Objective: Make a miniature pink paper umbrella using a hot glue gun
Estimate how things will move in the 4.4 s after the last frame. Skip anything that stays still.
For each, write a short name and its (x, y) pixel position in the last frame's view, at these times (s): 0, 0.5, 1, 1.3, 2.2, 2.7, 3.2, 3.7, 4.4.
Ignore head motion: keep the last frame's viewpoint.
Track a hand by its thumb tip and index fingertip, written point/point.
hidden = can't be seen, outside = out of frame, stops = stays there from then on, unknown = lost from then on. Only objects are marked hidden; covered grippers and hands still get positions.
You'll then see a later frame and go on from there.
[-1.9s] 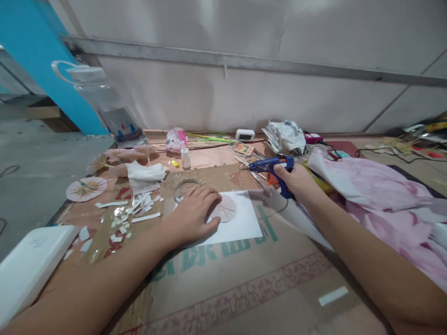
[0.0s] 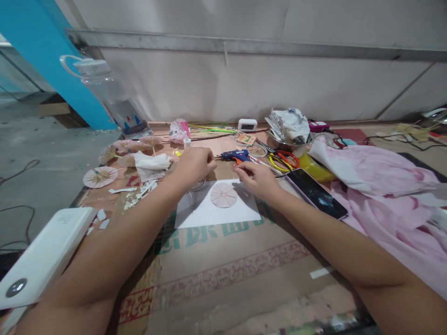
tiny thin bamboo stick: (219, 161) (224, 183) (226, 184) (228, 193) (225, 197) (225, 198) (224, 198) hidden hidden
left hand: (212, 162)/(211, 164) (225, 179)/(221, 184) (222, 183)/(221, 177) (219, 196)/(223, 181) (222, 201)/(224, 186) stops
right hand: (236, 170)/(234, 173) (223, 183)/(222, 178) (228, 182)/(228, 184) (230, 187)/(230, 190) (227, 193)/(227, 197) (226, 195)/(226, 199) (226, 195)/(225, 198) (225, 197)/(224, 199) (227, 187)/(223, 190)

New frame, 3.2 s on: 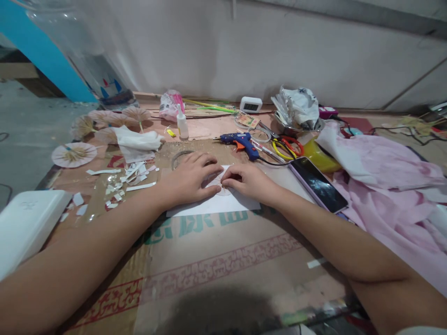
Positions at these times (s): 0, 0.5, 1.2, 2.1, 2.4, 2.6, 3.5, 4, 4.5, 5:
left hand: (220, 188)/(223, 172) (221, 188)/(223, 174) (220, 188)/(224, 173) (220, 187)/(223, 172) (219, 188)/(222, 172) (220, 184)/(221, 176) (223, 191)/(222, 190) stops
right hand: (224, 182)/(223, 185) (223, 184)/(222, 186) (227, 174)/(222, 176) (231, 178)/(222, 182) (235, 176)/(227, 181) stops

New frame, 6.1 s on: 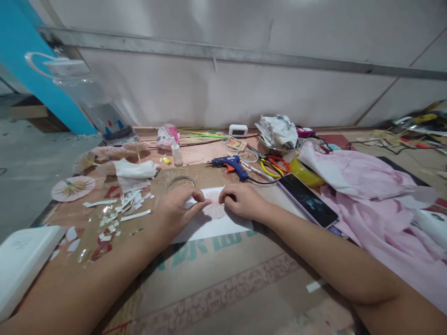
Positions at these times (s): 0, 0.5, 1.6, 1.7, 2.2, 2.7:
left hand: (208, 201)/(202, 202) (208, 200)/(202, 205) (205, 199)/(204, 204) (203, 195)/(201, 205) (209, 205)/(205, 210) (205, 210)/(209, 211)
right hand: (225, 199)/(219, 204) (226, 199)/(219, 204) (225, 200)/(219, 205) (226, 198)/(220, 203) (221, 193)/(214, 189) (221, 196)/(223, 196)

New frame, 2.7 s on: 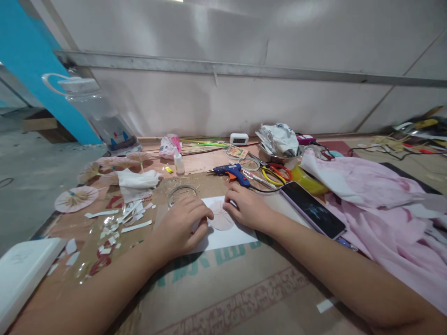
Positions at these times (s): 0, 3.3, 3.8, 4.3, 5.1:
blue hot glue gun: (233, 172) (234, 170) (239, 165) (246, 167) (253, 164)
crumpled white tissue: (138, 181) (193, 177) (168, 175) (152, 173) (142, 177)
left hand: (207, 220)/(211, 221) (198, 187)/(193, 196) unknown
right hand: (223, 205)/(225, 205) (233, 182)/(235, 181) (236, 176)/(242, 181) (242, 173)/(242, 178) (244, 173)/(245, 177)

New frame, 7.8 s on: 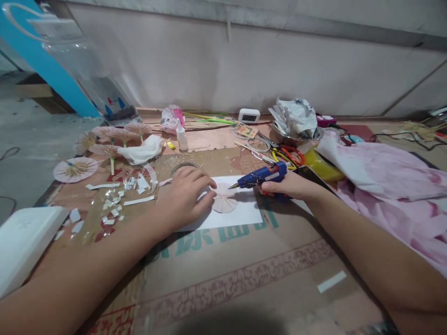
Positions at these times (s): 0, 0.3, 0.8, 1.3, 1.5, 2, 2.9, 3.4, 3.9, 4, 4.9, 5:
blue hot glue gun: (264, 176) (263, 176) (259, 184) (257, 188) (258, 185) (257, 188) (254, 194) (254, 196) (255, 192) stops
left hand: (216, 194)/(215, 191) (217, 202)/(216, 194) (217, 196)/(216, 189) (222, 210)/(226, 190) (225, 208)/(224, 187) (221, 200)/(226, 189) (219, 198)/(222, 185) stops
right hand: (258, 188)/(265, 191) (256, 190)/(264, 192) (253, 200)/(251, 194) (250, 203)/(246, 197) (250, 201)/(246, 193) (249, 202)/(251, 198) (248, 205)/(260, 202) stops

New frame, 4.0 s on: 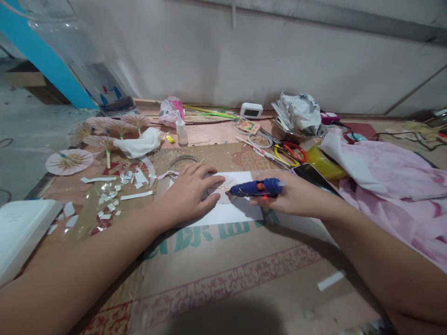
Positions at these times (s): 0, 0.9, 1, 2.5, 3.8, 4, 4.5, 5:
blue hot glue gun: (257, 188) (258, 188) (258, 188) (260, 192) (262, 195) (262, 194) (275, 150) (249, 145)
left hand: (218, 194)/(225, 181) (219, 194)/(224, 181) (219, 194)/(224, 181) (219, 194)/(224, 181) (219, 193)/(224, 181) (219, 194)/(224, 181) (217, 193)/(219, 170) (191, 161)/(193, 162)
right hand: (251, 202)/(260, 199) (252, 203)/(261, 201) (253, 203)/(261, 201) (255, 207)/(258, 203) (257, 211)/(267, 210) (258, 211)/(261, 207) (272, 145)/(275, 156) (241, 135)/(248, 145)

